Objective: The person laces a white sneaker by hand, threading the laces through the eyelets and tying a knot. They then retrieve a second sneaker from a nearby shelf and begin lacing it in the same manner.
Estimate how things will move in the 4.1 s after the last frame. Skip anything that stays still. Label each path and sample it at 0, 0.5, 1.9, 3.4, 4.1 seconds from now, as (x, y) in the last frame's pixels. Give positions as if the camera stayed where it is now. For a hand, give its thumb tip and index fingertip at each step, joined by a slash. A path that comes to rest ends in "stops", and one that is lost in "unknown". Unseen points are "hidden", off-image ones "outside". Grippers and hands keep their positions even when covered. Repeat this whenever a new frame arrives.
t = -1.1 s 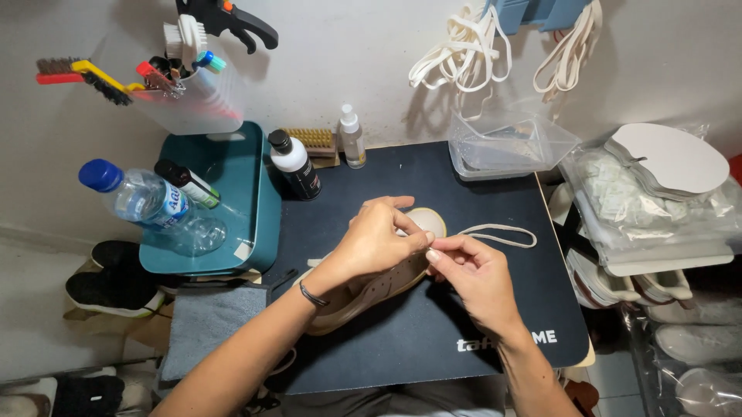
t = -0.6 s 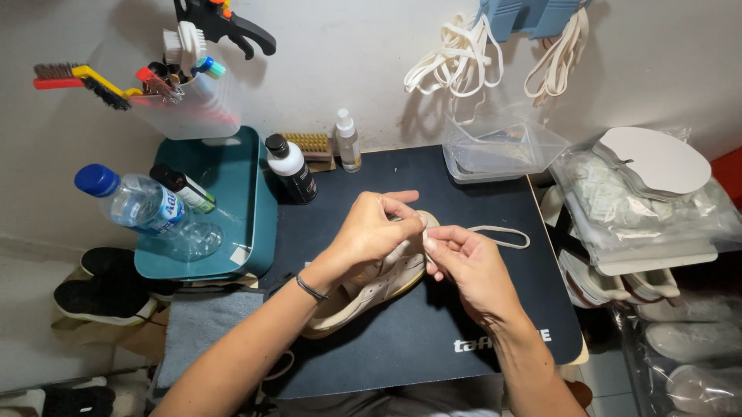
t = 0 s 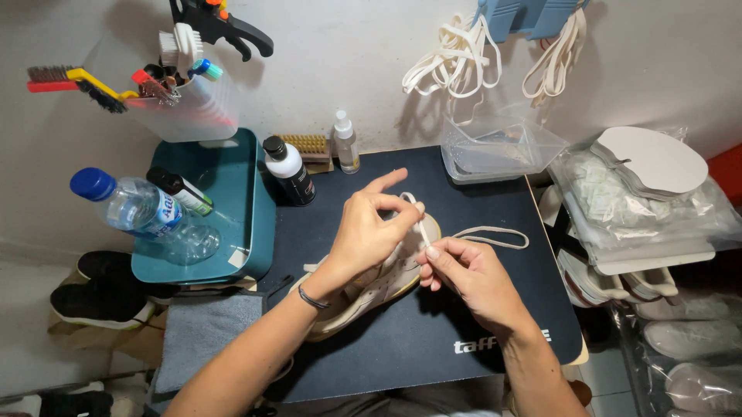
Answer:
white shoelace: (422, 229) (433, 222) (428, 217) (417, 210) (413, 231)
left hand: (421, 213)/(426, 219) (433, 218)/(432, 227) (439, 223)/(433, 237) (436, 226)/(387, 192) (408, 212)/(388, 202)
right hand: (427, 246)/(419, 262) (435, 243)/(422, 256) (437, 248)/(423, 260) (441, 241)/(427, 250) (434, 266)/(420, 279)

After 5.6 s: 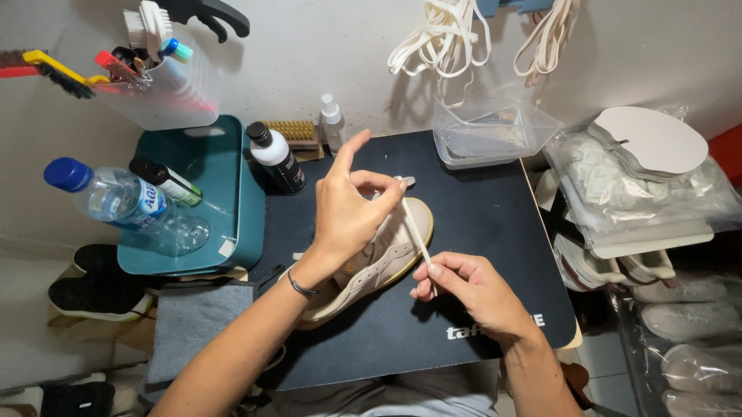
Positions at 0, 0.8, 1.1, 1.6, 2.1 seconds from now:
white shoelace: (410, 220) (434, 238) (430, 237) (421, 244) (429, 233)
left hand: (399, 188)/(370, 136) (392, 246)/(395, 244) (395, 249)/(397, 248) (394, 250)/(400, 248) (396, 248)/(392, 248)
right hand: (426, 266)/(413, 278) (414, 253)/(420, 243) (417, 251)/(413, 247) (420, 256)/(407, 252) (404, 255)/(408, 245)

